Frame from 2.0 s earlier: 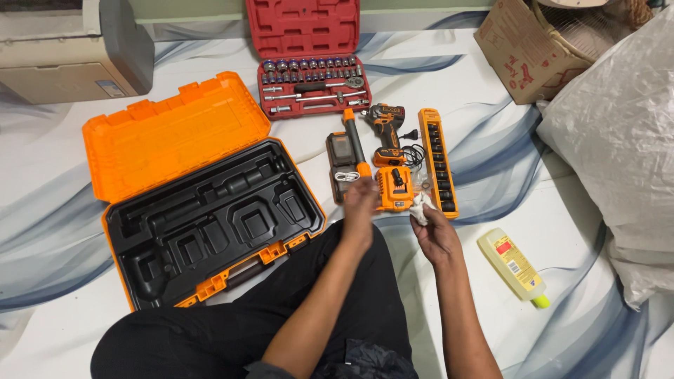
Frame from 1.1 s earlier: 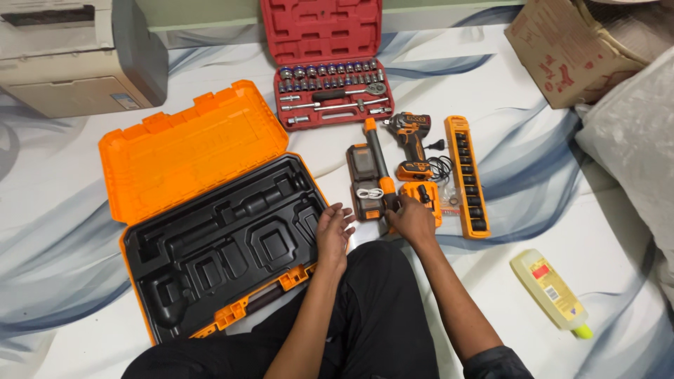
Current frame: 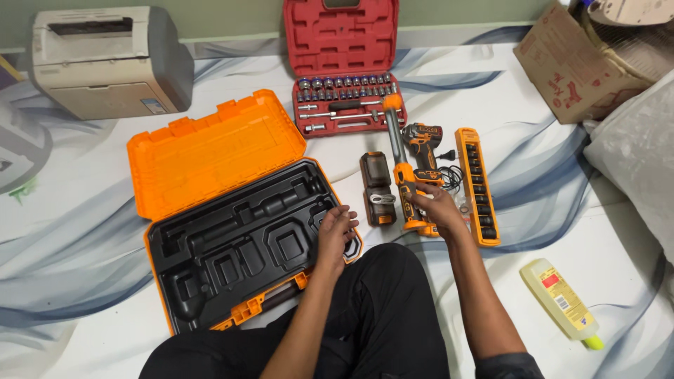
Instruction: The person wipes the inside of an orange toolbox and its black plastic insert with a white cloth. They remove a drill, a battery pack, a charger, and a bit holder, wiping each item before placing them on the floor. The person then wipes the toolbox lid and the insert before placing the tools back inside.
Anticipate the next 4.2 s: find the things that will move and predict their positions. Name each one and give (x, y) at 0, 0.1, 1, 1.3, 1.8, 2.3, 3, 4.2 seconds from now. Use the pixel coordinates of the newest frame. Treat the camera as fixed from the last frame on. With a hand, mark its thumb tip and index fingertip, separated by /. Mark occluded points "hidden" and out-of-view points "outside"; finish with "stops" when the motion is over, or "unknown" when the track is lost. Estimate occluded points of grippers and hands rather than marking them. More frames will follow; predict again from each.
orange and grey stick work light: (401, 164) (386, 160) (262, 229) (267, 229) (253, 238) (264, 252) (210, 247) (247, 219)
small white cloth: hidden (415, 224) (278, 217) (312, 180) (269, 189) (289, 180) (310, 273) (325, 189)
left hand: (347, 213)/(349, 207) (341, 212)/(345, 204) (270, 236)/(272, 213) (275, 240)/(276, 215) (248, 236)/(266, 216) (258, 241)/(285, 227) (210, 243)/(222, 226) (187, 242)/(190, 238)
right hand: (409, 195)/(410, 186) (398, 198)/(391, 186) (295, 225)/(272, 217) (304, 189)/(266, 185) (286, 199)/(260, 179) (301, 190)/(281, 168) (304, 253)/(295, 264) (309, 195)/(312, 178)

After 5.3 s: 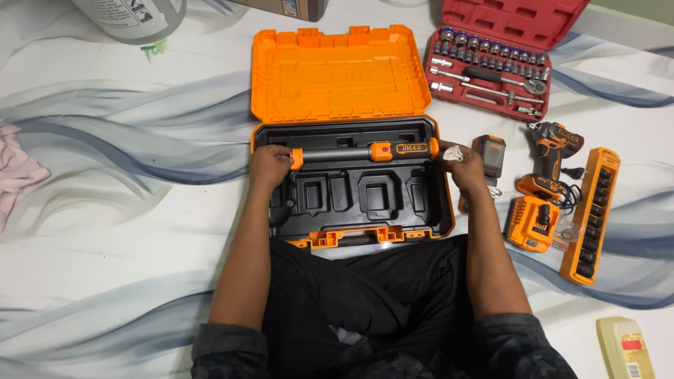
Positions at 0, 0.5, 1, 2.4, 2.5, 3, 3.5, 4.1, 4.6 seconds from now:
coiled white cable: (494, 192) (494, 192) (494, 192) (493, 184) (495, 184) (455, 177) (415, 182) (417, 175) (406, 179)
small white cloth: (453, 154) (461, 154) (460, 158) hidden hidden (483, 187) (448, 186) (445, 187) (450, 179)
left hand: (291, 160)/(288, 151) (298, 160)/(287, 155) (298, 164)/(286, 158) (424, 205)/(426, 196) (424, 206)/(427, 197) (425, 197)/(423, 178) (406, 182)/(410, 177) (410, 184)/(411, 179) (404, 184)/(405, 180)
right hand: (441, 158)/(440, 145) (443, 146)/(446, 155) (444, 154)/(449, 164) (490, 191)/(503, 188) (492, 191)/(501, 189) (465, 188)/(467, 181) (429, 191)/(429, 172) (447, 169)/(440, 170) (422, 183)/(411, 163)

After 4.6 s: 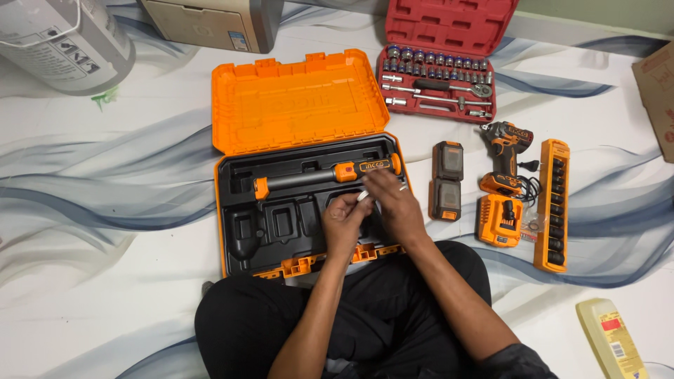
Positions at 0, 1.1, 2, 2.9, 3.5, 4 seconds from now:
coiled white cable: (363, 195) (257, 193) (226, 180) hidden hidden (242, 180)
small white cloth: (402, 188) (293, 180) (247, 160) hidden hidden hidden
left hand: (363, 200)/(363, 197) (254, 197)/(253, 195) (227, 191)/(221, 186) (227, 191)/(222, 184) (238, 200)/(226, 189) (397, 204)/(400, 191)
right hand: (378, 196)/(364, 179) (277, 182)/(276, 176) (237, 170)/(243, 165) (254, 175)/(248, 179) (250, 175)/(247, 174) (426, 171)/(420, 173)

